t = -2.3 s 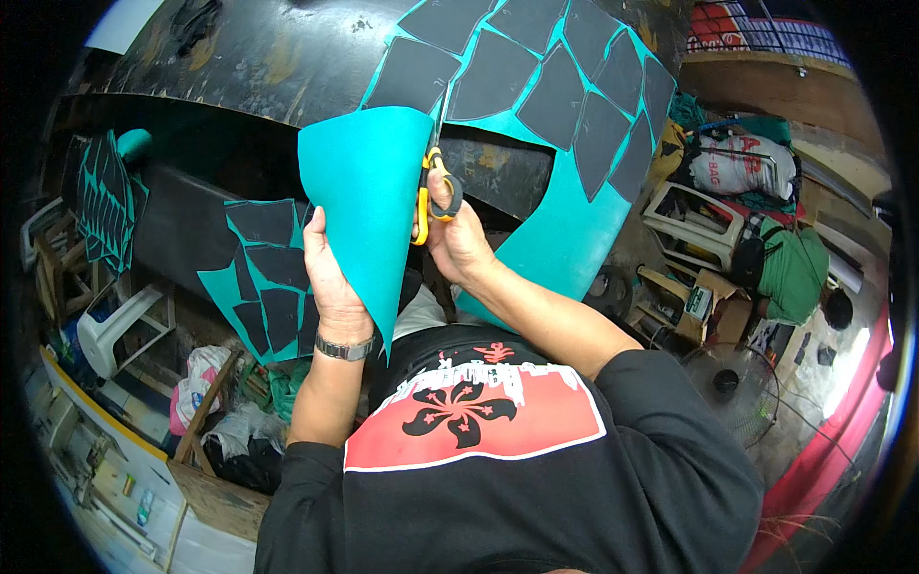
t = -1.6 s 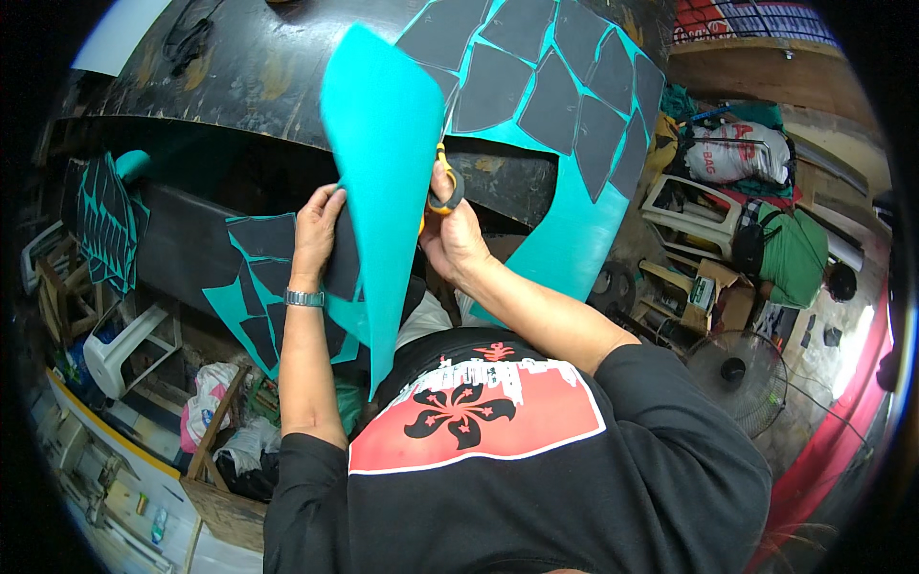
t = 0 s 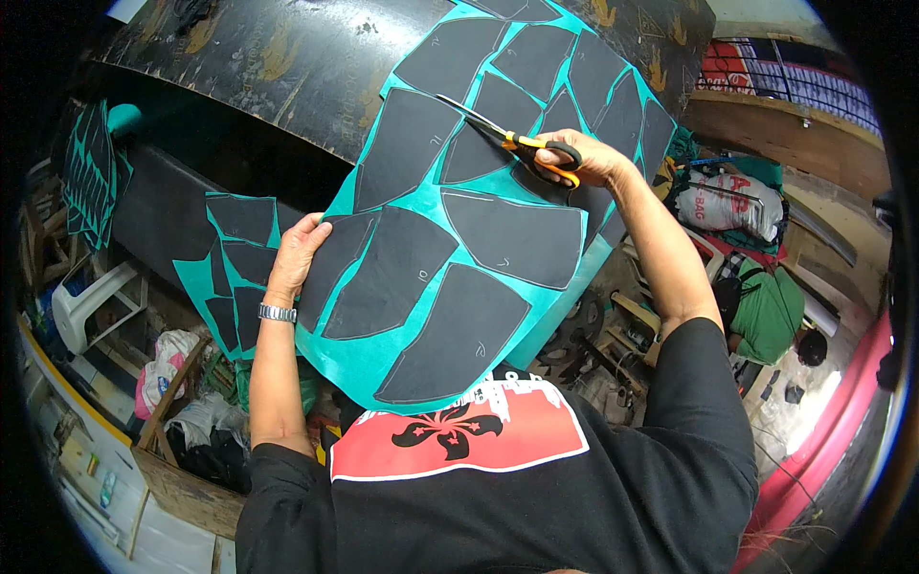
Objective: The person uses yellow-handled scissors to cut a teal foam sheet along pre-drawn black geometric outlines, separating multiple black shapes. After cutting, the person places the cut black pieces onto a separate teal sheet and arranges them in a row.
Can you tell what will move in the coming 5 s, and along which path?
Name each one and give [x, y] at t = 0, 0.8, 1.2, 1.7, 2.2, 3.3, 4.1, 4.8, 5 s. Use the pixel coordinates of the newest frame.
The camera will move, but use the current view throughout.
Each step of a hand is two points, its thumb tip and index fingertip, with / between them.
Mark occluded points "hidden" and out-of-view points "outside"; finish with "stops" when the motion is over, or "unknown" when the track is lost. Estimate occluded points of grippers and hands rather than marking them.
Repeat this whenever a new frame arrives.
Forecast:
yellow-handled scissors: [520, 142] [501, 114] [495, 110] [484, 107] [464, 87] [463, 81] [643, 189] [628, 183] [601, 165]
large teal sheet with black shapes: [538, 108] [522, 86] [520, 77] [518, 70] [511, 122] [511, 122] [593, 138] [595, 152] [564, 147]
rounded teal cut piece with black shapes: [431, 280] [426, 268] [426, 265] [422, 263] [365, 286] [260, 302] stops
left hand: [329, 224]/[336, 218] [331, 222]/[337, 215] [330, 221]/[336, 214] [330, 223]/[334, 213] [300, 246]/[302, 237] [228, 271]/[211, 266] [466, 67]/[431, 10] [434, 43]/[423, 31] [336, 99]/[330, 80]
right hand: [532, 153]/[522, 160] [520, 120]/[506, 130] [514, 117]/[508, 132] [507, 112]/[508, 129] [475, 108]/[494, 111] [460, 107]/[468, 109] [620, 183]/[620, 192] [603, 188]/[609, 199] [576, 180]/[586, 184]

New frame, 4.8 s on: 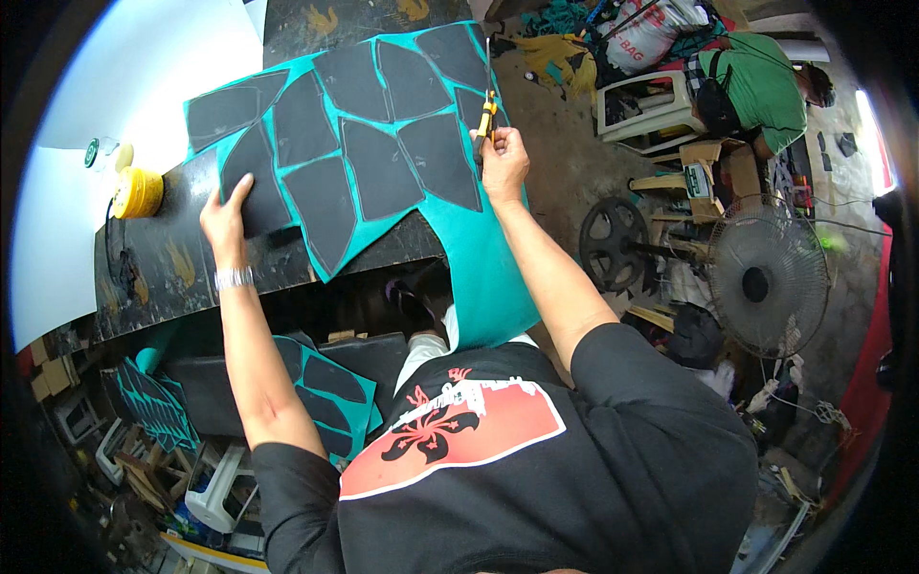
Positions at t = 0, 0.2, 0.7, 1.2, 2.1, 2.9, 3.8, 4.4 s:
yellow-handled scissors: [488, 109] [450, 121] [347, 109] [453, 262] [436, 274] [434, 254] [429, 240] [446, 213]
large teal sheet with black shapes: [376, 143] [344, 171] [322, 196] [355, 198] [337, 212] [326, 203] stops
left hand: [249, 183]/[242, 179] [231, 270]/[222, 261] [310, 357]/[307, 348] [327, 348]/[336, 339] [323, 350]/[331, 340] [419, 283]/[381, 228] [405, 251]/[380, 214] [398, 255]/[383, 219]
right hand: [472, 134]/[488, 136] [443, 152]/[454, 146] [354, 129]/[366, 126] [460, 265]/[450, 275] [456, 273]/[449, 294] [446, 261]/[441, 281] [436, 251]/[441, 267] [452, 211]/[471, 223]

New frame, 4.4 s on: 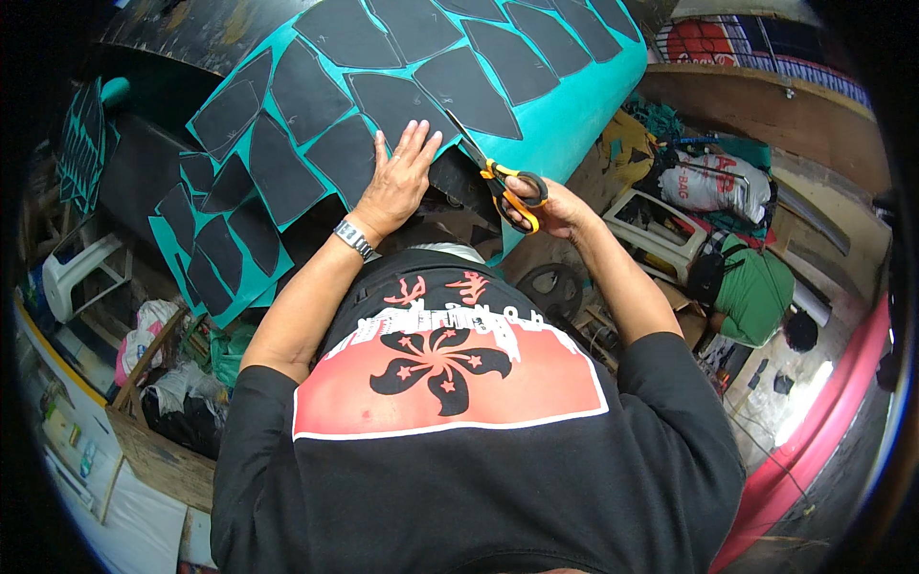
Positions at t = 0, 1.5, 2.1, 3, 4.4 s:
yellow-handled scissors: [495, 174] [471, 139] [466, 130] [458, 127] [421, 99]
large teal sheet with black shapes: [431, 79] [440, 72] [431, 68] [432, 63] [493, 40]
left hand: [419, 170]/[439, 133] [415, 163]/[432, 127] [410, 162]/[429, 127] [403, 164]/[419, 127] [374, 175]/[384, 128]
right hand: [505, 176]/[502, 198] [480, 140]/[482, 160] [472, 132]/[480, 152] [461, 134]/[468, 150] [453, 93]/[420, 138]

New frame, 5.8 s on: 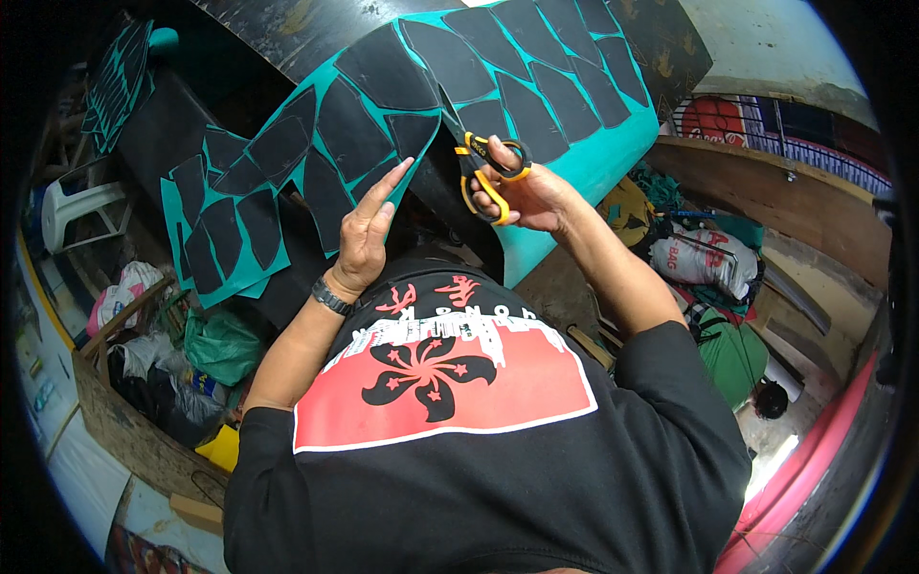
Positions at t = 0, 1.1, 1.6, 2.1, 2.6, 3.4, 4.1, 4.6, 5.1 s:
yellow-handled scissors: [471, 149] [468, 147] [467, 151] [468, 152] [472, 150] [469, 144] [465, 140] [460, 117] [437, 100]
angular teal cut piece with black shapes: [349, 129] [349, 131] [346, 137] [344, 137] [348, 138] [353, 137] [353, 140] [348, 145] [342, 154]
left hand: [384, 205]/[403, 166] [378, 206]/[396, 170] [396, 205]/[415, 169] [398, 205]/[416, 171] [391, 207]/[410, 172] [399, 214]/[419, 180] [398, 219]/[418, 184] [372, 221]/[387, 186] [380, 228]/[397, 191]
right hand: [495, 133]/[475, 180] [484, 146]/[479, 175] [477, 153]/[479, 183] [478, 158]/[482, 184] [491, 152]/[482, 176] [482, 151]/[472, 166] [480, 145]/[473, 159] [484, 105]/[481, 139] [446, 95]/[446, 122]

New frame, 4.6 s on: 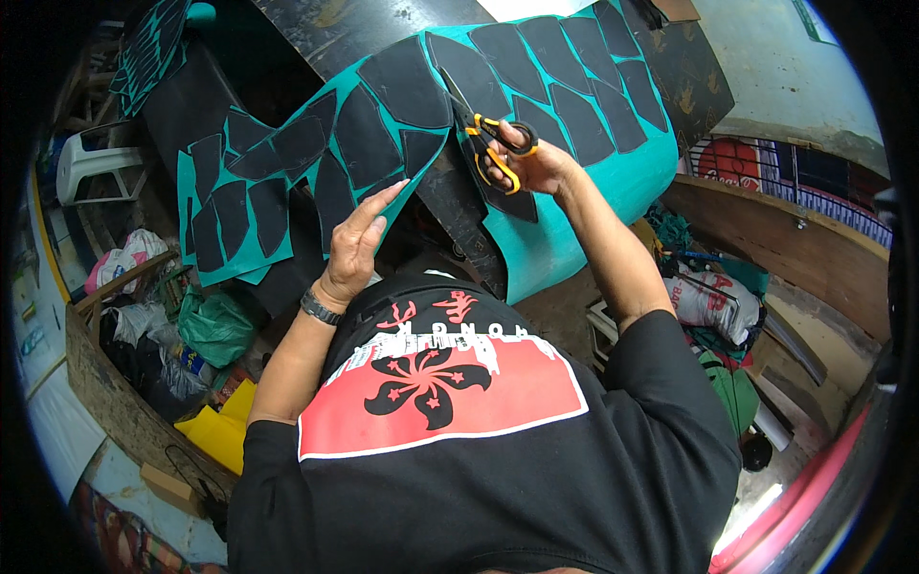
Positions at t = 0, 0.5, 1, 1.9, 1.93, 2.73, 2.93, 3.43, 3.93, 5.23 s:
yellow-handled scissors: [478, 129] [458, 109] [452, 103] [444, 130] [443, 134] [472, 235] [490, 254] [484, 256] [486, 256] [476, 335]
large teal sheet with black shapes: [567, 108] [561, 107] [558, 108] [564, 125] [564, 125] [564, 125] [564, 125] [564, 125] [555, 126] [527, 168]
angular teal cut piece with black shapes: [363, 139] [357, 145] [356, 144] [165, 189] [174, 203] [221, 178] stops
left hand: [378, 219]/[397, 187] [384, 227]/[405, 192] [380, 229]/[401, 196] [188, 244]/[179, 216] [206, 236]/[199, 208] [413, 103]/[407, 87] [449, 65]/[421, 53] [381, 83]/[376, 96] [447, 64]/[438, 34] [414, 169]/[399, 160]
right hand: [503, 119]/[496, 153] [466, 105]/[463, 132] [455, 94]/[453, 123] [454, 137]/[458, 157] [450, 141]/[454, 161] [452, 253]/[455, 263] [468, 260]/[469, 271] [462, 265]/[466, 276] [463, 265]/[468, 277] [455, 348]/[470, 353]

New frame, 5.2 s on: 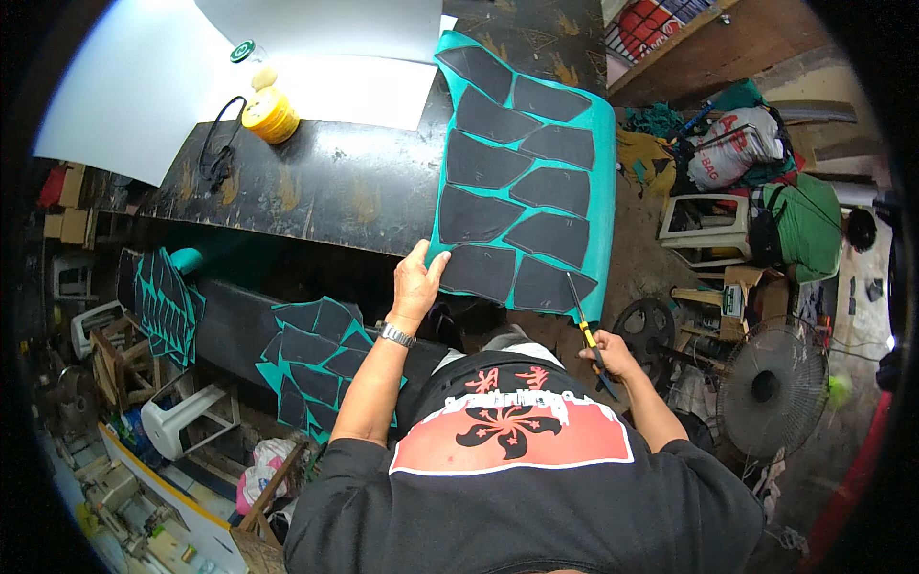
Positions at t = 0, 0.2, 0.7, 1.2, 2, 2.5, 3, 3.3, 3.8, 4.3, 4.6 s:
yellow-handled scissors: [587, 333] [591, 343] [581, 137] [572, 139] [566, 118] [563, 111] [538, 84] [506, 65] [515, 86] [519, 170] [524, 172]
large teal sheet with black shapes: [520, 187] [516, 192] [505, 202] [501, 208] [491, 186] [492, 168] [494, 155] [491, 149] [492, 133] [497, 141] [497, 141]
left hand: [447, 254]/[431, 256] [437, 270]/[426, 268] [409, 280]/[388, 284] [405, 140]/[389, 118] [403, 90]/[392, 84] [407, 75]/[393, 73] [415, 64]/[393, 68] [407, 127]/[368, 108] [419, 187]/[398, 164] [382, 125]/[360, 108] [373, 113]/[346, 98]
right hand: [579, 355]/[592, 350] [600, 363]/[607, 352] [568, 158]/[580, 164] [561, 155]/[572, 162] [552, 134]/[563, 139] [548, 126]/[560, 132] [527, 102]/[539, 107] [503, 84]/[517, 89] [506, 112]/[521, 118] [525, 194]/[530, 185] [525, 193]/[532, 186]

